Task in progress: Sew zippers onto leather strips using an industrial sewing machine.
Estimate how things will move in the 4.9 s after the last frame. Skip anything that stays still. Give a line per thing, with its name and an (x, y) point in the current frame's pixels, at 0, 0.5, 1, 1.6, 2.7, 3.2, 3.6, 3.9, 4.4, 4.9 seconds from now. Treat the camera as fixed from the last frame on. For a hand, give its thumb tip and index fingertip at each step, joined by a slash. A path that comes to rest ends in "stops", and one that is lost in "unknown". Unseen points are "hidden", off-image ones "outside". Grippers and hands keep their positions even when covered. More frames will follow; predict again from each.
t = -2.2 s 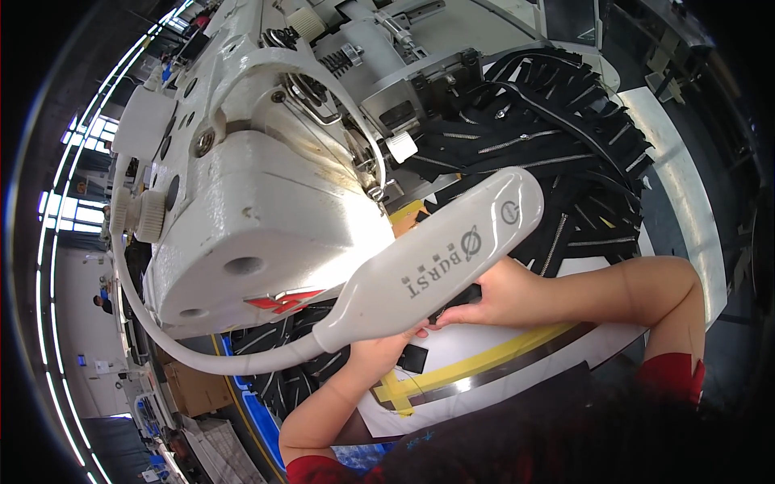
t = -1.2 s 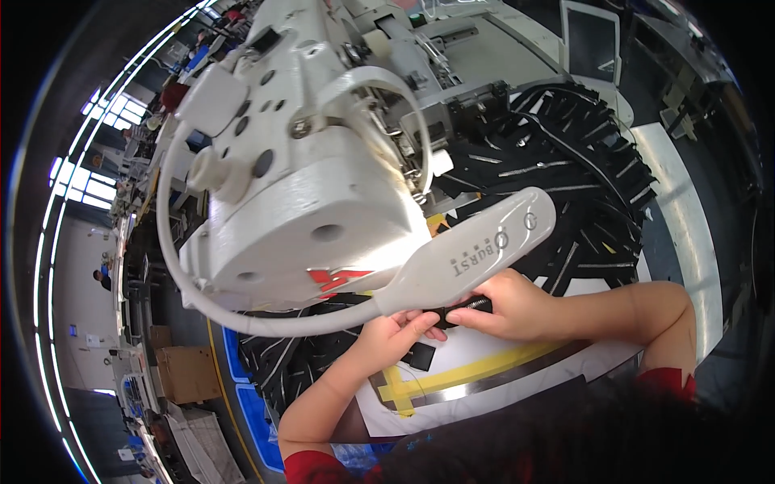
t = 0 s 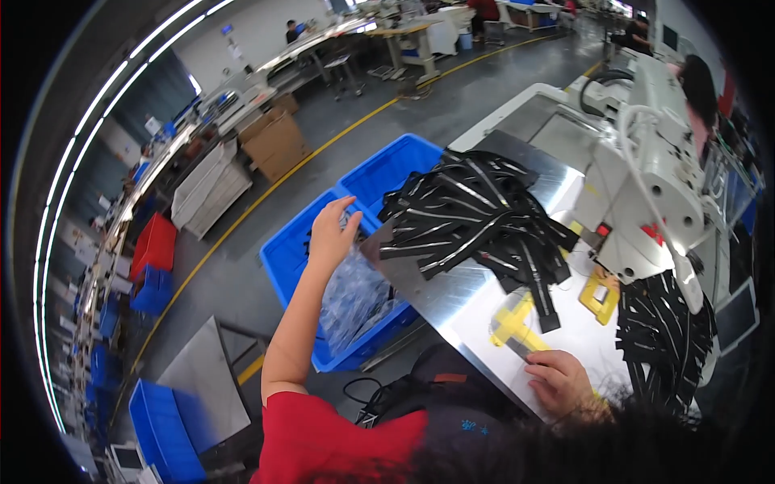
clear plastic bag: (354, 296) (344, 284) (325, 271) (330, 278) (353, 240) stops
bunch of black leather pieces: hidden hidden hidden hidden hidden (353, 317) (327, 264) (533, 358) (545, 376) (561, 373)
left hand: (359, 218)/(353, 202) (367, 317)/(362, 298) (320, 283)/(323, 272) (373, 314)/(371, 313) (372, 320)/(371, 309) (364, 309)/(361, 301) (346, 277)/(354, 264) (513, 378)/(522, 365) (514, 385)/(541, 370) (539, 381)/(574, 358)
right hand: (531, 386)/(527, 373) (545, 388)/(540, 381) (547, 389)/(540, 381) (547, 388)/(541, 381) (536, 392)/(528, 380) (527, 397)/(521, 383) (538, 387)/(534, 375) (577, 389)/(580, 377) (640, 397)/(654, 375) (613, 400)/(626, 370)

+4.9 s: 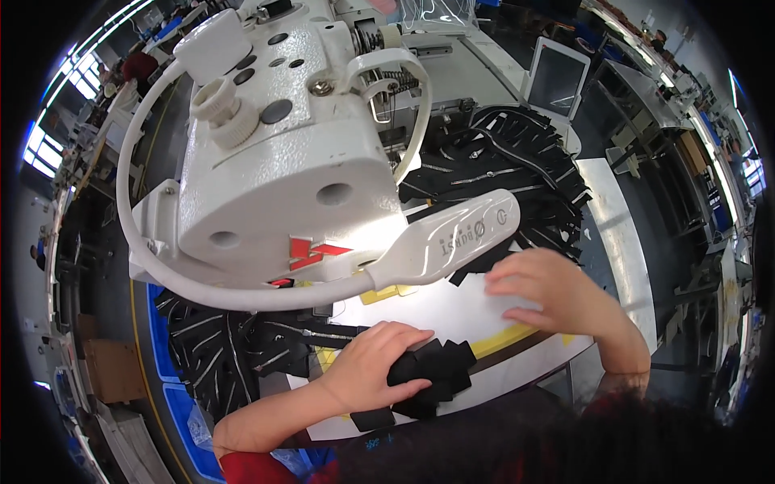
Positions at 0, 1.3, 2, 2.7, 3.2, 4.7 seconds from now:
bunch of black leather pieces: (430, 373) (420, 390) stops
black leather square: hidden (403, 320) (401, 325) (425, 320) (397, 266) (392, 274)
left hand: (424, 383)/(430, 334) (400, 320)/(400, 313) (401, 333)/(400, 321) (413, 337)/(418, 317) (383, 312)/(389, 284) (398, 312)/(393, 284)
right hand: (513, 316)/(495, 288) (427, 330)/(418, 322) (414, 325)/(413, 310) (442, 327)/(436, 313) (403, 268)/(404, 255) (424, 286)/(410, 278)

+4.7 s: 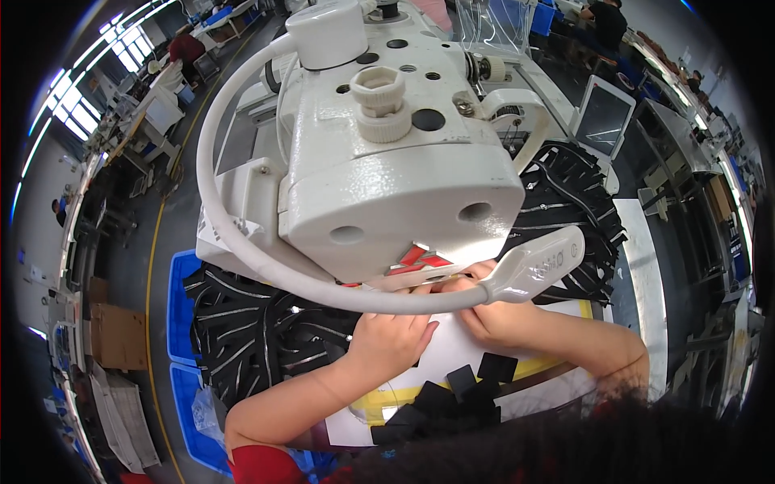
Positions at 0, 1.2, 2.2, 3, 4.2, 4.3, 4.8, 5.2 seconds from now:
black zipper: hidden (521, 198) (528, 227) (463, 285) (470, 288) stops
left hand: (434, 327)/(434, 299) (428, 324)/(431, 293) (434, 325)/(440, 284) (437, 334)/(435, 297) (435, 334)/(437, 291) (441, 335)/(436, 293) (427, 332)/(416, 298) (429, 335)/(428, 295)
right hand: (463, 304)/(451, 295) (523, 211)/(525, 207) (481, 296)/(471, 274) (456, 269)/(448, 256) (468, 284)/(456, 266) (467, 288)/(448, 271) (456, 316)/(443, 288) (464, 312)/(451, 284)

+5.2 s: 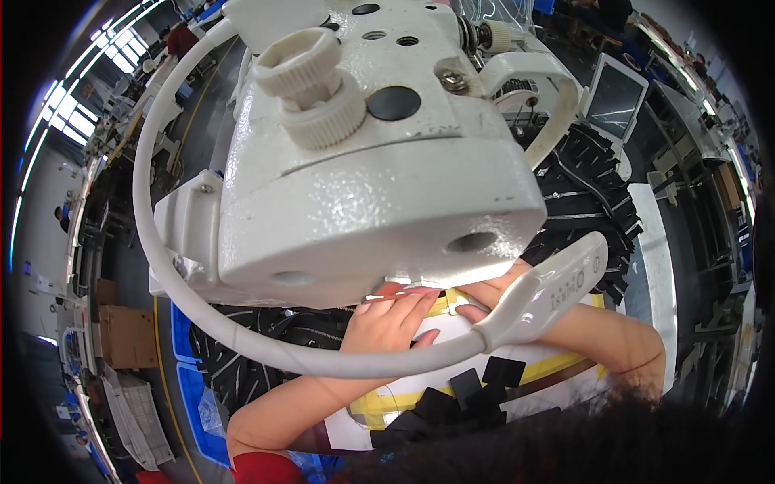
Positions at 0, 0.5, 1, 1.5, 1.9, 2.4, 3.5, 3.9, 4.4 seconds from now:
black leather square: (431, 296) (430, 292) (430, 292) hidden hidden hidden hidden hidden (443, 347)
black zipper: (470, 288) (469, 284) (469, 280) hidden hidden hidden hidden (467, 264) (532, 343)
left hand: (429, 335)/(428, 293) (403, 308)/(400, 288) (410, 318)/(414, 306) (412, 320)/(424, 292) (419, 319)/(427, 287) (420, 321)/(425, 291) (415, 319)/(417, 292) (420, 319)/(417, 304) (465, 383)/(486, 354)
right hand: (467, 310)/(453, 281) (455, 315)/(452, 289) (462, 316)/(450, 289) (460, 308)/(454, 287) (467, 309)/(460, 291) (468, 309)/(455, 283) (466, 268)/(458, 234) (477, 279)/(467, 264) (476, 408)/(466, 414)

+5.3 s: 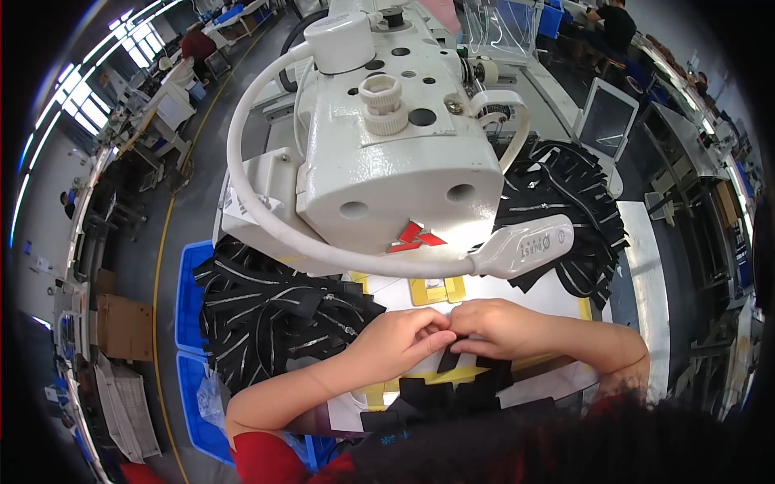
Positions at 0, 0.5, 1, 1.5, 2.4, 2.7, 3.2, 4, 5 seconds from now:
black leather square: (449, 355) (437, 318) (440, 312) (448, 323) (441, 279) (445, 279) (436, 284) (441, 284) (436, 279)
left hand: (448, 340)/(441, 328) (433, 314)/(436, 297) (433, 325)/(438, 310) (434, 326)/(434, 319) (421, 312)/(430, 290) (428, 317)/(430, 288) (432, 313)/(433, 286) (424, 306)/(428, 287) (418, 302)/(433, 281)
right hand: (461, 355)/(450, 342) (459, 326)/(455, 321) (446, 318)/(453, 306) (452, 323)/(448, 311) (442, 276)/(443, 262) (453, 282)/(453, 269) (461, 301)/(457, 290) (468, 305)/(462, 294) (465, 290)/(459, 280)

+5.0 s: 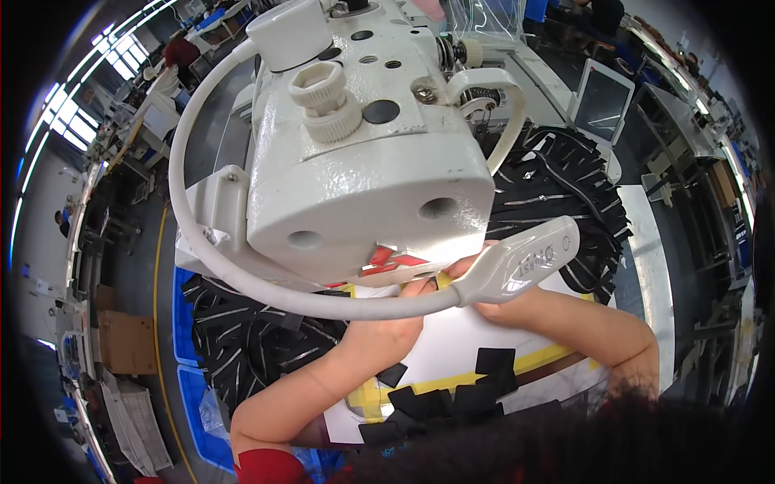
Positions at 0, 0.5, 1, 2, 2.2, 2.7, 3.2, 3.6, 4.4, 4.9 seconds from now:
black zipper: hidden hidden hidden hidden hidden (544, 201) (544, 199) (549, 175) (461, 276) (467, 277)
right hand: (461, 291)/(455, 281) (460, 284)/(454, 275) (450, 274)/(448, 256) (450, 280)/(441, 267) (517, 210)/(512, 196) (535, 200)/(540, 191) (532, 209)/(534, 197) (560, 175)/(561, 168) (456, 268)/(447, 246) (461, 275)/(449, 256)

